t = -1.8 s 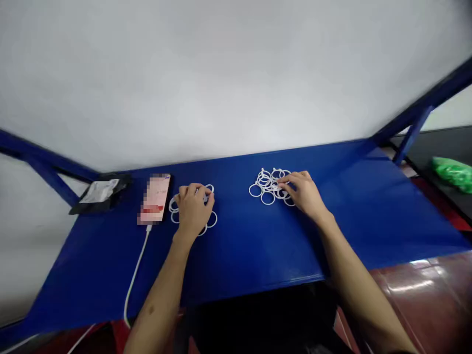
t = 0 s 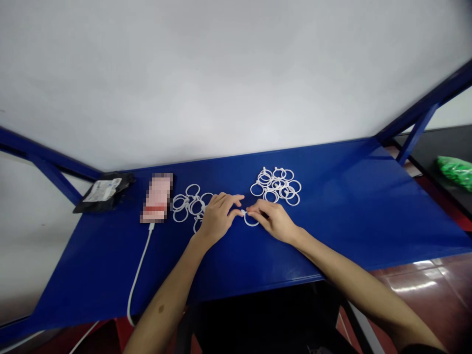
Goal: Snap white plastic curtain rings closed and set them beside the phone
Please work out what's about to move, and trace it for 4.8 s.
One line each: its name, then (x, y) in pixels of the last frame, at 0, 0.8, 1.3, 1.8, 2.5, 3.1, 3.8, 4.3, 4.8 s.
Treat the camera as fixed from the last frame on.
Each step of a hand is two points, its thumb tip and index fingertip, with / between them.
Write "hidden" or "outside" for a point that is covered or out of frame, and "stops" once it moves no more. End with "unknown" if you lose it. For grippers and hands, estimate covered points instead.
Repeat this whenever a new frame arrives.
white plastic curtain ring: (251, 217) (254, 213) (254, 214) (254, 215) (256, 221) (285, 199) (288, 203) (289, 210) (289, 210)
white plastic curtain ring: (207, 200) (207, 200) (207, 200) (207, 200) (207, 200) (207, 200) (211, 203) (219, 193) (240, 219)
left hand: (242, 206)/(245, 199) (248, 210)/(250, 203) (250, 210)/(249, 206) (249, 210)/(248, 206) (247, 210)/(246, 215) (212, 198)/(211, 191) (211, 196)/(212, 197) (213, 190)/(213, 190) (244, 210)/(246, 213)
right hand: (250, 215)/(247, 218) (252, 208)/(251, 208) (254, 209)/(253, 210) (253, 207)/(252, 209) (252, 215)/(251, 218) (280, 194)/(278, 195) (280, 193)/(279, 193) (279, 189)/(279, 191) (249, 219)/(242, 215)

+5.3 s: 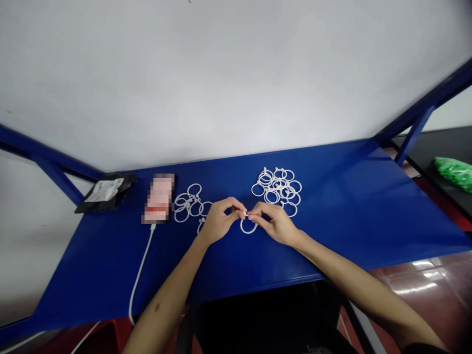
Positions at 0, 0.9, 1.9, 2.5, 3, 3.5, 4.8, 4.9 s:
white plastic curtain ring: (249, 225) (281, 198) hidden hidden hidden hidden hidden hidden
white plastic curtain ring: (215, 221) (215, 221) (227, 210) (244, 216) (248, 210) (250, 220) (281, 191) hidden
white plastic curtain ring: (204, 228) (204, 228) (221, 221) (228, 226) (228, 226) (228, 226) (241, 213) (248, 212)
left hand: (248, 209)/(245, 213) (216, 214)/(221, 211) (222, 204)/(222, 205) (239, 218)/(240, 215) (243, 212)/(241, 207) (239, 210)/(235, 212) (236, 207)/(236, 208) (242, 207)/(241, 206)
right hand: (250, 217)/(250, 220) (281, 193)/(275, 192) (282, 189)/(277, 186) (248, 212)/(245, 207) (252, 208)/(250, 202) (249, 215)/(247, 214) (272, 185)/(270, 184) (270, 190)/(267, 188)

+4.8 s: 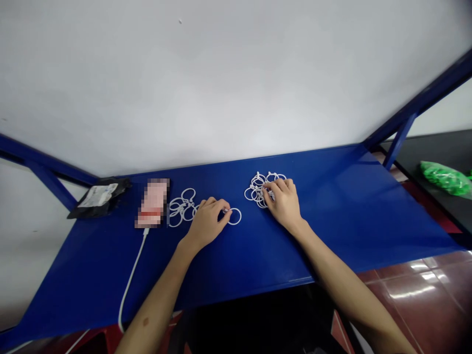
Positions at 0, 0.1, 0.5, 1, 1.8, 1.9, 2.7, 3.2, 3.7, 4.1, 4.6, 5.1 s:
white plastic curtain ring: (234, 216) (240, 215) (241, 224) (239, 221) (245, 229) (245, 233) (274, 195) (268, 208) (268, 212) (268, 212) (268, 213) (270, 217)
white plastic curtain ring: (200, 212) (200, 212) (200, 212) (200, 212) (200, 212) (200, 212) hidden hidden hidden (232, 210) (236, 210) (236, 209)
left hand: (230, 210)/(229, 211) (235, 211)/(234, 210) (239, 219)/(236, 219) (234, 214)/(228, 219) (237, 224)/(234, 227) (238, 227)/(235, 229) (220, 211)/(224, 207) (230, 216)/(235, 215) (231, 217)/(235, 216) (233, 218)/(237, 219) stops
right hand: (264, 189)/(263, 187) (262, 194)/(259, 192) (244, 219)/(240, 215) (235, 242)/(236, 217) (245, 223)/(239, 224) (245, 226)/(238, 226) (269, 190)/(267, 192) (266, 207)/(263, 206) (267, 205)/(263, 203) (260, 204)/(254, 199) (266, 218)/(262, 212) (275, 223)/(274, 224)

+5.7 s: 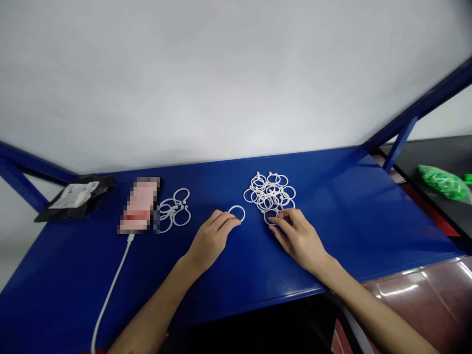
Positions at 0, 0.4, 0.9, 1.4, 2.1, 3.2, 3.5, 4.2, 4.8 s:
white plastic curtain ring: (236, 214) (246, 221) (243, 241) (260, 215) stops
white plastic curtain ring: (181, 217) (181, 217) (181, 217) hidden hidden (239, 225) (237, 230) (241, 243) (271, 205)
left hand: (232, 223)/(242, 223) (235, 231)/(245, 231) (235, 225)/(235, 229) (218, 207)/(216, 203) (208, 213)/(211, 208) (239, 230)/(239, 223) (232, 221)/(232, 225) (238, 226)/(231, 231) (200, 201)/(194, 193)
right hand: (273, 227)/(268, 220) (245, 213)/(240, 209) (242, 234)/(241, 238) (259, 210)/(255, 211) (264, 205)/(261, 206) (244, 226)/(241, 220) (240, 231)/(240, 218) (245, 239)/(241, 242) (269, 202)/(262, 204)

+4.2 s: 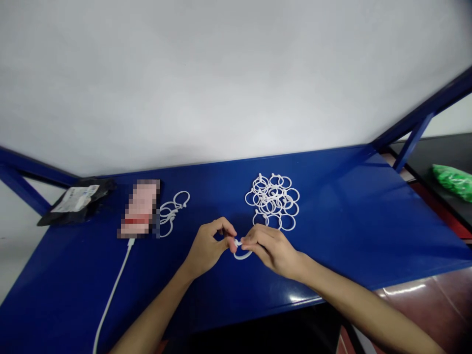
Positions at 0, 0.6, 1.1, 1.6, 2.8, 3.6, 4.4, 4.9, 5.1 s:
white plastic curtain ring: (243, 250) (274, 210) hidden hidden hidden hidden hidden hidden hidden
white plastic curtain ring: (181, 199) (181, 199) (188, 200) (210, 202) (243, 249) (292, 195) (293, 197) hidden hidden
white plastic curtain ring: (168, 208) (168, 208) (168, 208) (168, 208) (168, 208) (175, 204) (192, 205) (204, 205) (210, 206)
left hand: (239, 232)/(233, 237) (201, 204)/(194, 196) (192, 204)/(190, 204) (213, 210)/(215, 211) (231, 233)/(236, 236) (190, 208)/(191, 201) (200, 206)/(199, 202) (215, 212)/(216, 205) (214, 213)/(222, 204)
right hand: (247, 246)/(243, 249) (272, 206)/(264, 208) (267, 208)/(264, 210) (269, 208)/(264, 208) (246, 242)/(240, 243) (287, 190)/(283, 189) (289, 193)/(288, 195) (278, 211)/(275, 210) (280, 207)/(276, 205)

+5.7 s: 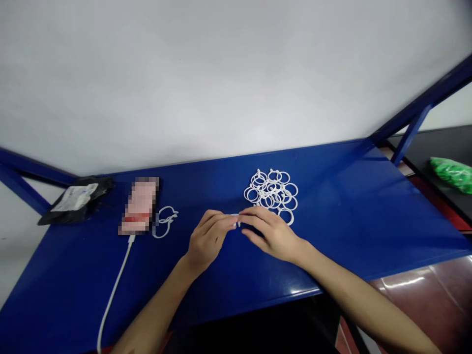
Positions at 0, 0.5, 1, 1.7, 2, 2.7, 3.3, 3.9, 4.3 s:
white plastic curtain ring: (235, 219) (244, 241) (274, 202) hidden hidden hidden hidden hidden hidden
white plastic curtain ring: (161, 229) (161, 229) (161, 229) hidden hidden (225, 204) (246, 222) (246, 239) (244, 238)
left hand: (232, 223)/(239, 222) (240, 233)/(241, 233) (207, 203)/(204, 198) (187, 206)/(179, 199) (184, 207)/(173, 201) (220, 216)/(228, 214) (229, 223)/(235, 217) (238, 225)/(238, 229) (234, 223)/(232, 232)
right hand: (245, 232)/(237, 222) (248, 236)/(239, 235) (273, 203)/(262, 199) (274, 204)/(273, 206) (274, 202)/(275, 205) (263, 210)/(259, 207) (251, 221)/(242, 208) (245, 231)/(243, 233) (248, 245)/(239, 228)

